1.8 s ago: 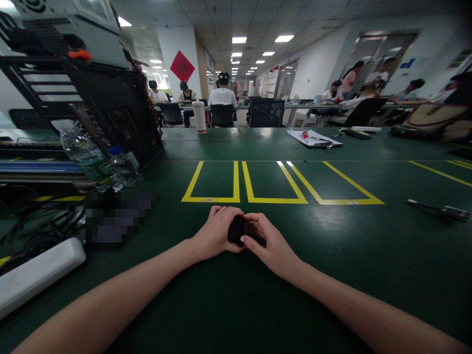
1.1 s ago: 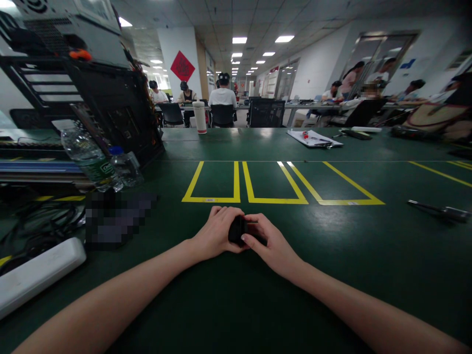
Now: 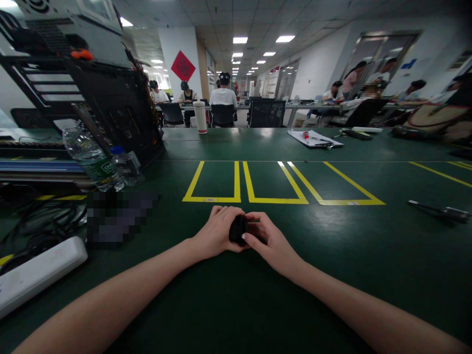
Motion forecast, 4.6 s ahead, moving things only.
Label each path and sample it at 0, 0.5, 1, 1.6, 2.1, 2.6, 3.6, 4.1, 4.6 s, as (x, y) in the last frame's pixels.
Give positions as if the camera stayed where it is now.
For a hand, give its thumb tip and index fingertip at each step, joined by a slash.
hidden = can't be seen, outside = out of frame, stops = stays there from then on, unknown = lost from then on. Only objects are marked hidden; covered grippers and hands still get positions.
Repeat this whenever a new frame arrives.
black computer mouse: (237, 230) (238, 229) (237, 229) (237, 229) (238, 225) (234, 220) (101, 318) (61, 343) (120, 304)
left hand: (246, 246)/(248, 218) (245, 246)/(247, 218) (245, 245)/(249, 218) (245, 245)/(248, 218) (247, 240)/(245, 215) (249, 233)/(242, 209) (108, 328)/(118, 283) outside/(91, 292) (132, 339)/(143, 271)
right hand: (247, 236)/(244, 220) (248, 237)/(245, 226) (248, 237)/(245, 228) (248, 239)/(245, 228) (257, 225)/(251, 214) (254, 231)/(251, 216) outside/(126, 286) outside/(86, 318) (122, 328)/(134, 284)

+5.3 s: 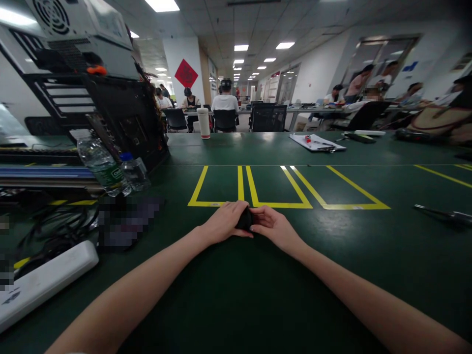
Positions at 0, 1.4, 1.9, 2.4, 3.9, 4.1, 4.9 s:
black computer mouse: (244, 220) (243, 225) (243, 226) (241, 230) (242, 228) stops
left hand: (252, 238)/(252, 209) (249, 242)/(251, 212) (249, 244)/(251, 214) (247, 248)/(249, 216) (248, 247)/(250, 216) (250, 248)/(251, 216) (251, 241)/(252, 215)
right hand: (252, 228)/(249, 213) (251, 226)/(249, 217) (251, 234)/(251, 220) (249, 229)/(247, 223) (249, 230)/(247, 220) (249, 232)/(248, 223) (251, 227)/(248, 219)

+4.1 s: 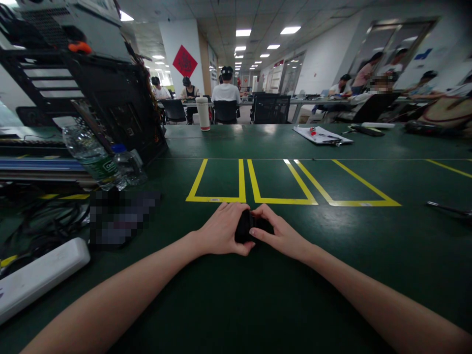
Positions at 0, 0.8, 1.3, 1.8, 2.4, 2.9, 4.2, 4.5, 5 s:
left hand: (253, 248)/(253, 213) (254, 240)/(255, 212) (252, 240)/(254, 211) (252, 240)/(253, 212) (253, 239)/(253, 211) stops
right hand: (252, 231)/(250, 221) (253, 226)/(251, 217) (253, 227)/(251, 218) (253, 231)/(250, 219) (253, 228)/(249, 217) (254, 228)/(249, 215) (252, 224)/(250, 214) stops

